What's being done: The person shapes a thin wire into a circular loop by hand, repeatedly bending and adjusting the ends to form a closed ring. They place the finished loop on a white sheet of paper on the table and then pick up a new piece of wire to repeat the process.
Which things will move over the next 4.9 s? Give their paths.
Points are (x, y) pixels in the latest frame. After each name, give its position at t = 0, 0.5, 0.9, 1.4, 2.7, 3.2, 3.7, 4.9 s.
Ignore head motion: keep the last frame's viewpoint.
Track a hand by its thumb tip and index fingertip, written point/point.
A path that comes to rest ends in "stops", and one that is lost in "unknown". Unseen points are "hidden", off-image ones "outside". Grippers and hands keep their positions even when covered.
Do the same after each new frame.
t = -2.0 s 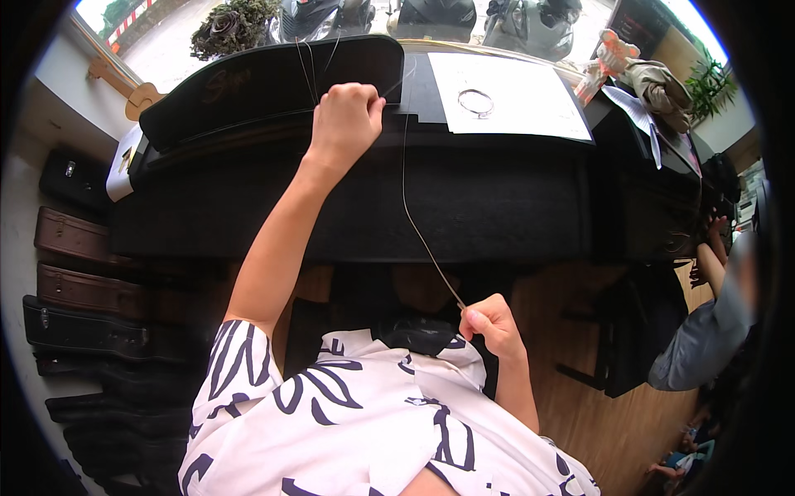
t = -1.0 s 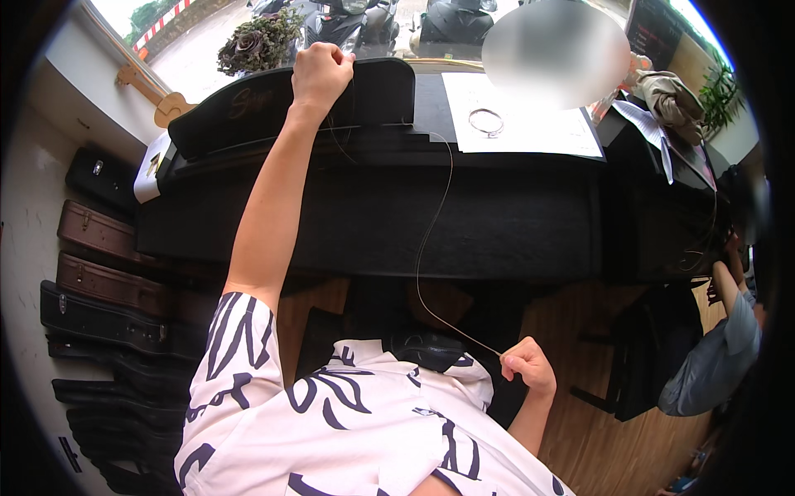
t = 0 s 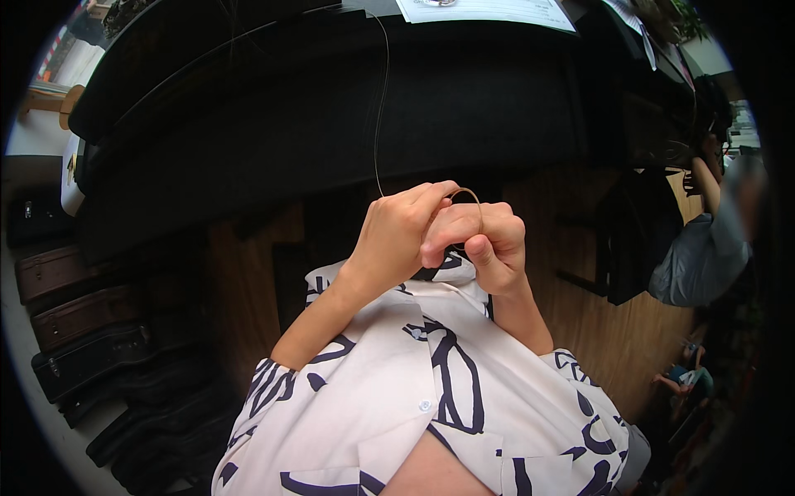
thin bronze wire: (462, 190) (483, 196) (466, 265) (473, 219) (462, 230) (441, 222) (462, 188) (467, 186)
left hand: (443, 212)/(451, 196) (440, 233)/(438, 238) (461, 252)/(458, 251) (444, 230)/(466, 192) (462, 216)/(448, 242) (446, 182)/(434, 223) (423, 182)/(427, 181) (436, 225)/(432, 226)
right hand: (475, 242)/(429, 250) (445, 216)/(445, 199) (469, 290)/(446, 310) (478, 253)/(431, 245) (476, 217)/(489, 249) (453, 224)/(464, 252) (494, 188)/(495, 222) (452, 199)/(442, 205)

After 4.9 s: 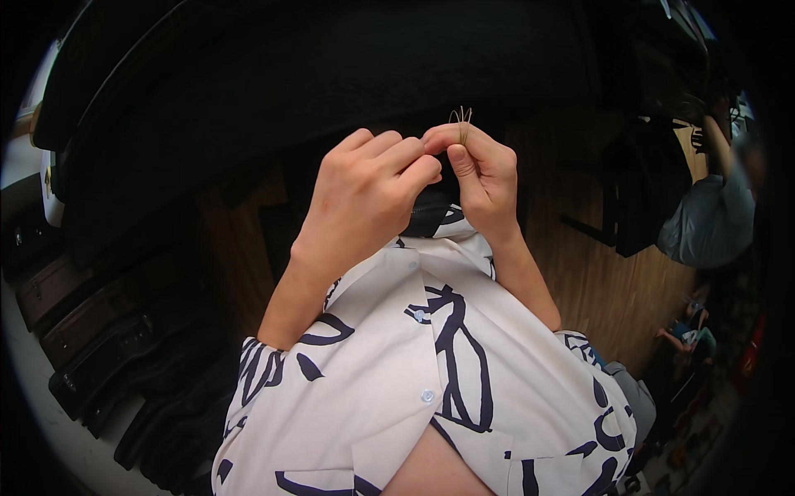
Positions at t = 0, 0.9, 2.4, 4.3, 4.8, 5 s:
thin bronze wire: (462, 125) (437, 144) (419, 173) (420, 198) (421, 159) (417, 146)
left hand: (427, 174)/(422, 175) (422, 151)/(423, 176) (395, 144)/(400, 169) (417, 189)/(420, 182) (413, 165)/(413, 151) (407, 149)/(408, 135)
right hand: (444, 142)/(432, 149) (455, 130)/(441, 161) (429, 163)/(457, 167) (422, 182)/(429, 187) (426, 135)/(422, 141) (422, 118)/(414, 124)

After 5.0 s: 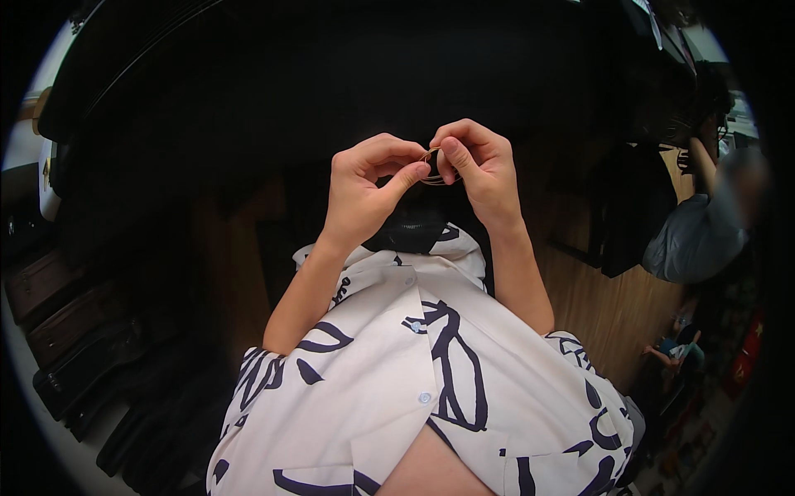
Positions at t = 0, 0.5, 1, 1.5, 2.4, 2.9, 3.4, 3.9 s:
thin bronze wire: (436, 166) (425, 136) (447, 75) outside outside (486, 104) (578, 168) outside
left hand: (426, 168)/(427, 155) (406, 123)/(406, 115) (426, 65)/(429, 61) (437, 34)/(439, 33) (432, 33)/(435, 31) (496, 142)/(493, 58) (550, 150)/(541, 159) outside
right hand: (443, 141)/(434, 146) (449, 130)/(441, 120) (472, 75)/(465, 65) outside outside (513, 82)/(493, 100) (626, 150)/(575, 164) outside

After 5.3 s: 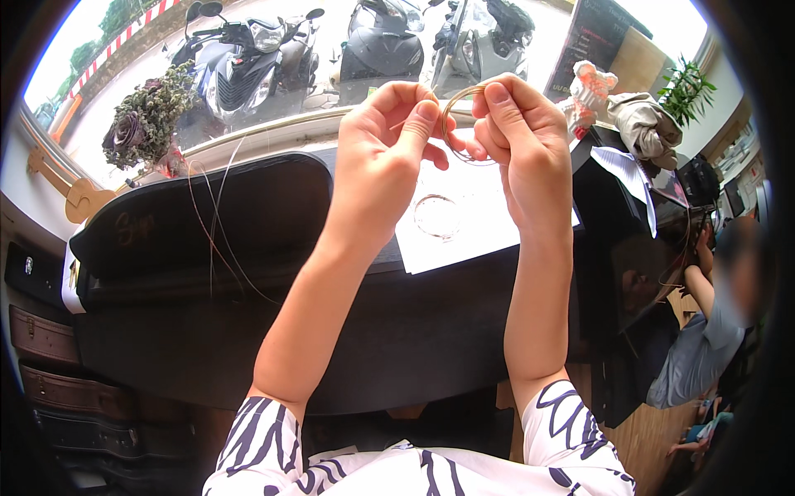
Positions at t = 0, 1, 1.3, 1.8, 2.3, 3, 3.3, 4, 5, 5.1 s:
thin bronze wire: (470, 123) (462, 109) (441, 119) (445, 103) (500, 395) (554, 373) (547, 419) (515, 444) (526, 390) (528, 384)
left hand: (441, 101)/(448, 109) (450, 118)/(455, 127) (430, 129)/(432, 139) (425, 122)/(423, 106) (442, 131)/(445, 138) (546, 395)/(535, 392) (534, 426)/(528, 428) (526, 440)/(518, 441) (487, 392)/(496, 391) (482, 396)/(489, 395)
right hand: (491, 86)/(471, 113) (490, 81)/(470, 103) (463, 117)/(460, 138) (461, 123)/(459, 147) (471, 122)/(478, 151) (607, 305)/(596, 334) (568, 411)/(552, 426) (515, 448)/(507, 450) (538, 417)/(499, 414) (536, 411)/(498, 395)

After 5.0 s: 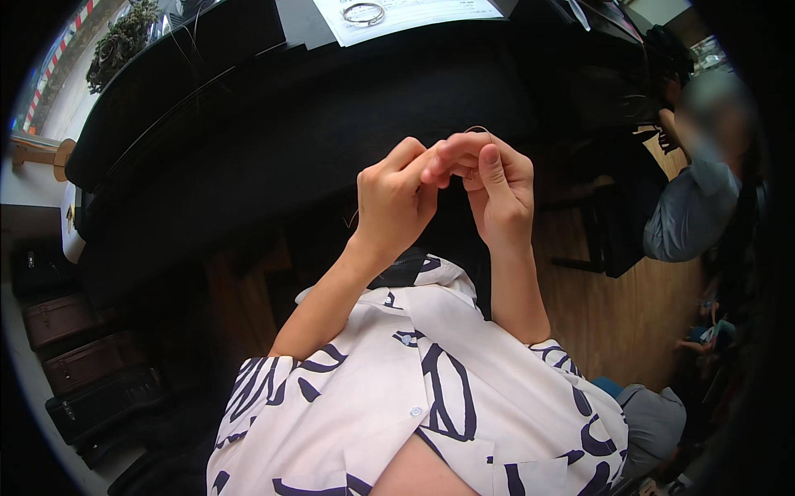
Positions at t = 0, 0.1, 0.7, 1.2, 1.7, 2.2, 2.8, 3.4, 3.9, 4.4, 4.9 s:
thin bronze wire: (475, 130) (475, 124) (417, 157) (423, 196) (430, 155) (444, 144) (420, 165) (405, 209) (429, 185) (459, 152) (410, 189)
left hand: (437, 159)/(445, 152) (435, 170)/(441, 164) (419, 185)/(418, 180) (432, 195)/(410, 185) (401, 154)/(404, 151) (418, 186)/(417, 183) (408, 203)/(400, 191) (400, 192)/(391, 181) (406, 199)/(414, 160) (412, 205)/(415, 194) (382, 176)/(378, 175)
right hand: (495, 145)/(443, 153) (487, 135)/(433, 125) (421, 165)/(421, 194) (436, 199)/(449, 223) (455, 171)/(419, 208) (436, 160)/(396, 138) (402, 194)/(408, 204) (400, 242)/(393, 257) (423, 227)/(379, 229) (422, 169)/(400, 144) (413, 207)/(440, 227)

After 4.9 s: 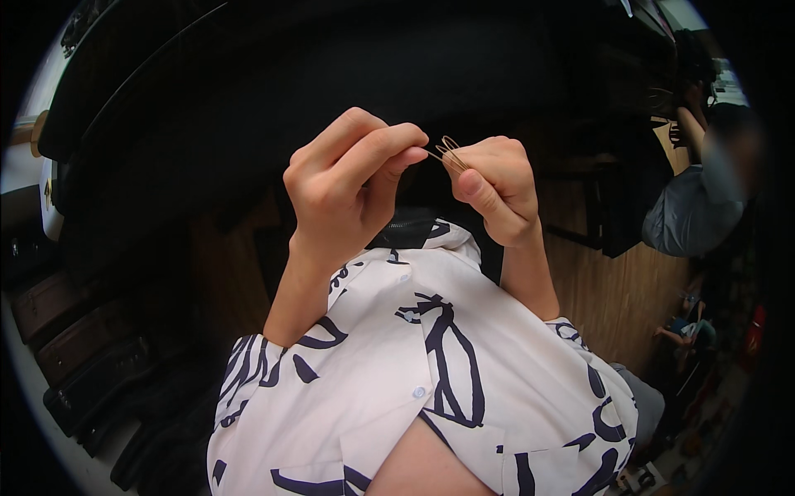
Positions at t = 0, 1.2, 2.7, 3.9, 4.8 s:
thin bronze wire: (451, 156) (450, 176) (462, 148) (472, 122) (453, 131)
left hand: (418, 137)/(416, 135) (403, 138)/(412, 128) (394, 138)/(394, 123) (455, 217)/(458, 180) (439, 150)/(430, 122)
right hand: (456, 179)/(476, 200) (496, 161)/(511, 191) (504, 112)/(517, 155) (518, 102)/(519, 148) (485, 98)/(490, 144)

